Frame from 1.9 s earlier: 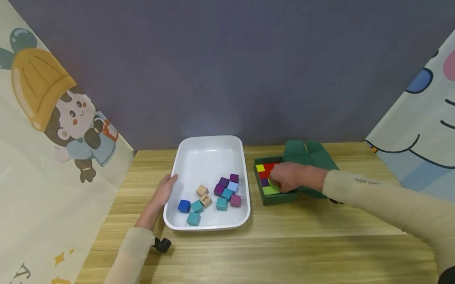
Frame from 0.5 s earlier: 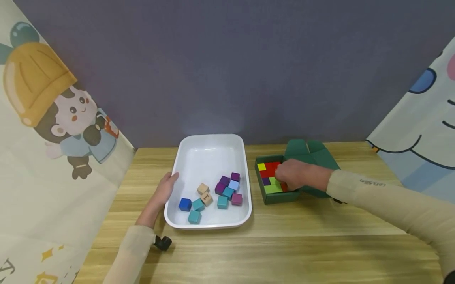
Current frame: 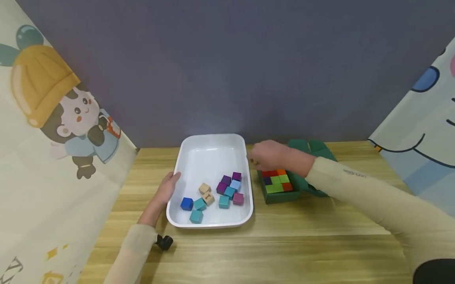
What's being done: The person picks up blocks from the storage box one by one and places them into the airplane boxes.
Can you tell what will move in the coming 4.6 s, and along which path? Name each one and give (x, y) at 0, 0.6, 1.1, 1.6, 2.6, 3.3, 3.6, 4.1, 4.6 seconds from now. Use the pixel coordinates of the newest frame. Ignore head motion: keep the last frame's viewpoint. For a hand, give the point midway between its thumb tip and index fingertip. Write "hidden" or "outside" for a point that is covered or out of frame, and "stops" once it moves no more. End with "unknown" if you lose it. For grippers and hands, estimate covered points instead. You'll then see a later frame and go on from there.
teal cube: (199, 204) (199, 204) (199, 204) (200, 204) (247, 160) (262, 161) stops
right hand: (255, 170) (210, 187) (202, 193) (201, 199) (246, 164) (263, 163) (264, 165) (260, 165) (206, 210)

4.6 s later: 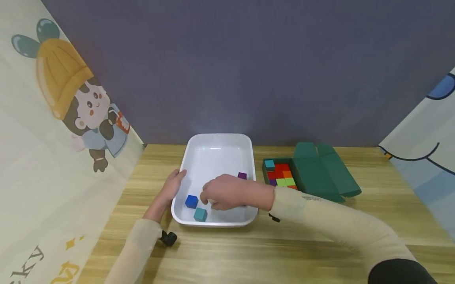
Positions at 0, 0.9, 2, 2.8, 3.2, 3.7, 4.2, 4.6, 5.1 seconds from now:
teal cube: (200, 215) (199, 212) (279, 159) (277, 164) stops
right hand: (210, 209) (203, 215) (280, 160) (278, 167) (275, 168) (229, 200) (228, 207) (228, 208) (231, 201)

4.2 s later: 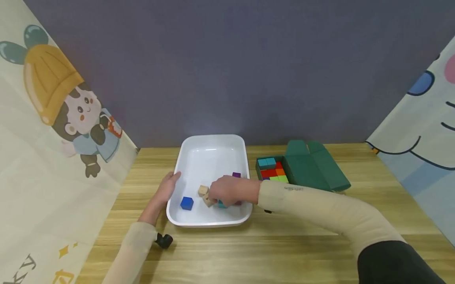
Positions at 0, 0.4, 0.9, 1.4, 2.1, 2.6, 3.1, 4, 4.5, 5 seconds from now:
teal cube: (221, 204) (221, 205) (222, 197) (257, 166) (281, 158) stops
wooden cube with a dark mark: (208, 200) (208, 200) (208, 200) (208, 200) (208, 200) (208, 200) (208, 200) (208, 200) (209, 200) (220, 187)
right hand: (223, 207) (223, 208) (226, 201) (259, 172) (285, 160) (282, 162) (284, 161) (210, 197) (209, 200) (221, 185)

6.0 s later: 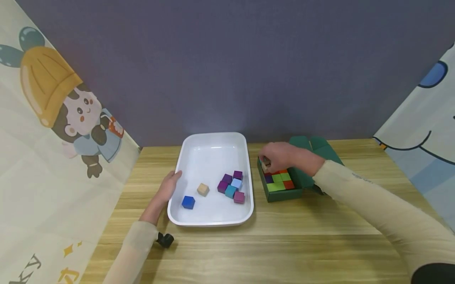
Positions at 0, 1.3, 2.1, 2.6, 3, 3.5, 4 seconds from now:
plain wooden cube: (203, 189) (203, 189) (203, 189) (201, 190) (208, 183) (252, 164) (274, 164)
right hand: (270, 166) (255, 170) (196, 189) (198, 190) (207, 184) (254, 167) (274, 163)

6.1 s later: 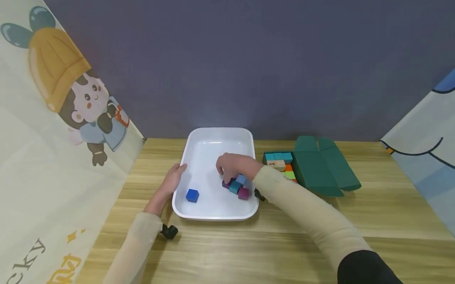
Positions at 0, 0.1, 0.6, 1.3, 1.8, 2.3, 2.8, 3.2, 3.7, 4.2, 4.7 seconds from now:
purple cube: (226, 184) (226, 184) (226, 184) (217, 176) (260, 158) (289, 158) (289, 163) (288, 164) hidden hidden hidden
right hand: (225, 178) (229, 176) (230, 178) (221, 181) (262, 162) (291, 161) (291, 167) (290, 168) (274, 167) (239, 171) (243, 174)

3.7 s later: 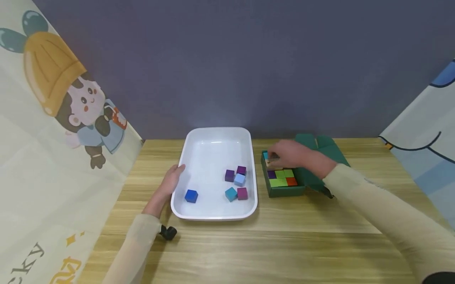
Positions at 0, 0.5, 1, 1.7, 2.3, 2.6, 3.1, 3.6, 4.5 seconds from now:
purple cube: (241, 170) hidden hidden hidden (257, 160) (271, 162) (273, 172) (272, 173) hidden
right hand: (273, 165) (238, 170) (242, 173) (238, 171) (259, 162) (274, 164) (276, 175) (274, 175) (230, 171)

